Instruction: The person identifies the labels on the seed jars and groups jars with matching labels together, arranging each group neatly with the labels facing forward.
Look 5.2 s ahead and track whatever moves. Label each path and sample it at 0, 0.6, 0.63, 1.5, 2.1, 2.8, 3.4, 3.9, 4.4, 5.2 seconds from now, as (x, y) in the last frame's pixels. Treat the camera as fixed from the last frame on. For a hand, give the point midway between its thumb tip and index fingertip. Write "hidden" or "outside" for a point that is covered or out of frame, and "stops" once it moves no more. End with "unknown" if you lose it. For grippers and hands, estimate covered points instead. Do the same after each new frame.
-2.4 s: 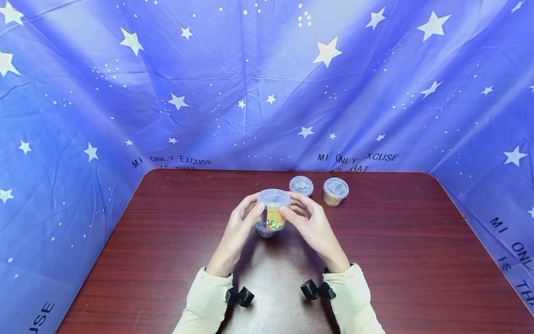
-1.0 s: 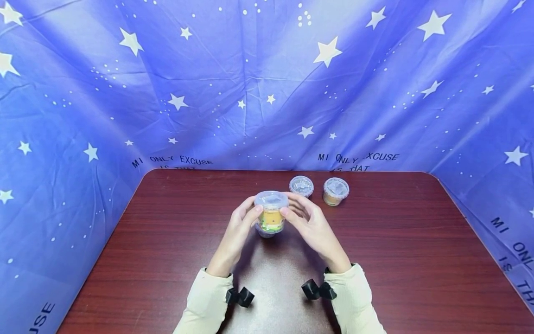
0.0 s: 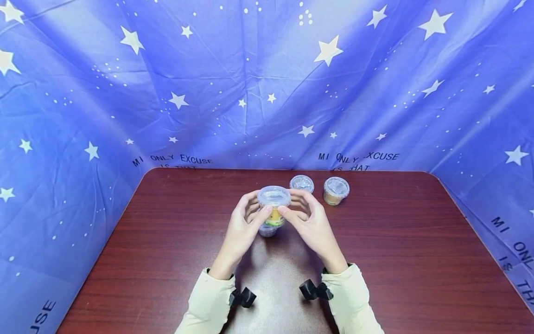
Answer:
seed jar with yellow label: (274, 207) (271, 208) (271, 208) (274, 207) (271, 207) (272, 208) (271, 207) (267, 199) (265, 191) (261, 188)
left hand: (270, 201) (267, 200) (267, 200) (270, 200) (268, 200) (268, 200) (268, 200) (264, 192) (261, 185) (259, 183)
right hand: (286, 201) (287, 201) (287, 201) (287, 199) (287, 199) (287, 200) (286, 201) (281, 192) (277, 185) (273, 184)

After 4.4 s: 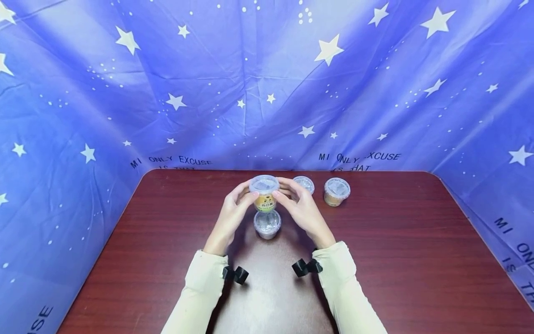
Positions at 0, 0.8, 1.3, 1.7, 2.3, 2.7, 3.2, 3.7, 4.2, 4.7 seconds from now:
left hand: (261, 187) (258, 184) (259, 187) (259, 189) (259, 190) (257, 188) (256, 182) (266, 182) (286, 185) (297, 187)
right hand: (277, 187) (273, 186) (273, 187) (273, 188) (275, 189) (276, 188) (280, 185) (291, 186) (304, 189) (316, 193)

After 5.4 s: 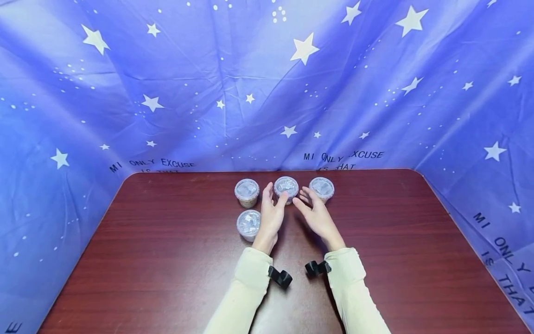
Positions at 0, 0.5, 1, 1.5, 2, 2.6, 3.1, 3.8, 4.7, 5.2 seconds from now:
seed jar with purple label: (286, 191) (286, 190) (287, 190) (288, 189) (291, 186) (286, 191) (278, 196) (266, 204) (265, 208) (263, 207)
left hand: (282, 188) (281, 188) (283, 189) (284, 187) (287, 184) (282, 188) (274, 192) (260, 197) stops
right hand: (303, 193) (299, 190) (299, 190) (299, 188) (303, 185) (300, 189) (293, 193) (285, 199) (278, 199) (276, 200)

